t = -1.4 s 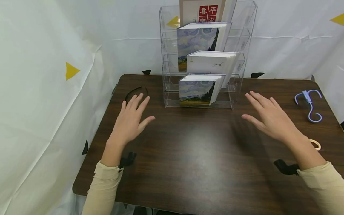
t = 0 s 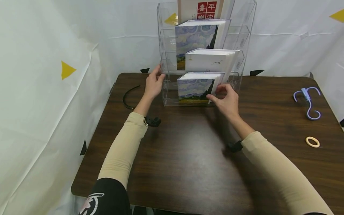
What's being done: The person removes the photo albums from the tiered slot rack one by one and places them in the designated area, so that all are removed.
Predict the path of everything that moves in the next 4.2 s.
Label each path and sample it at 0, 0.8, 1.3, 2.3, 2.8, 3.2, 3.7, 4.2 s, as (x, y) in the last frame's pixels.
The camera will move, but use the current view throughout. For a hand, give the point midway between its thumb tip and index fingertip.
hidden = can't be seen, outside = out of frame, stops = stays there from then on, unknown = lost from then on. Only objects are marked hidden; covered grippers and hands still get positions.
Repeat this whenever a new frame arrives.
small photo album with landscape painting cover: (197, 90) (198, 90) (195, 88) (237, 96) (262, 101) (262, 101) (259, 102) (259, 102)

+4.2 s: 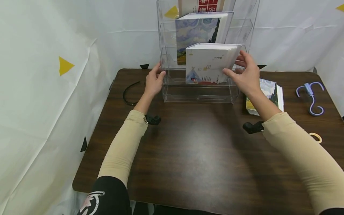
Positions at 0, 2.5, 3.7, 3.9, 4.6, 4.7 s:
white photo album with teepee illustration: (210, 64) (268, 148) (262, 148) stops
right hand: (229, 62) (285, 140) (250, 84) (234, 63) (218, 41) unknown

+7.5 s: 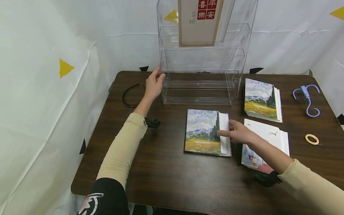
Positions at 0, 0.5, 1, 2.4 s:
right hand: (222, 125) (225, 109) (239, 78) unknown

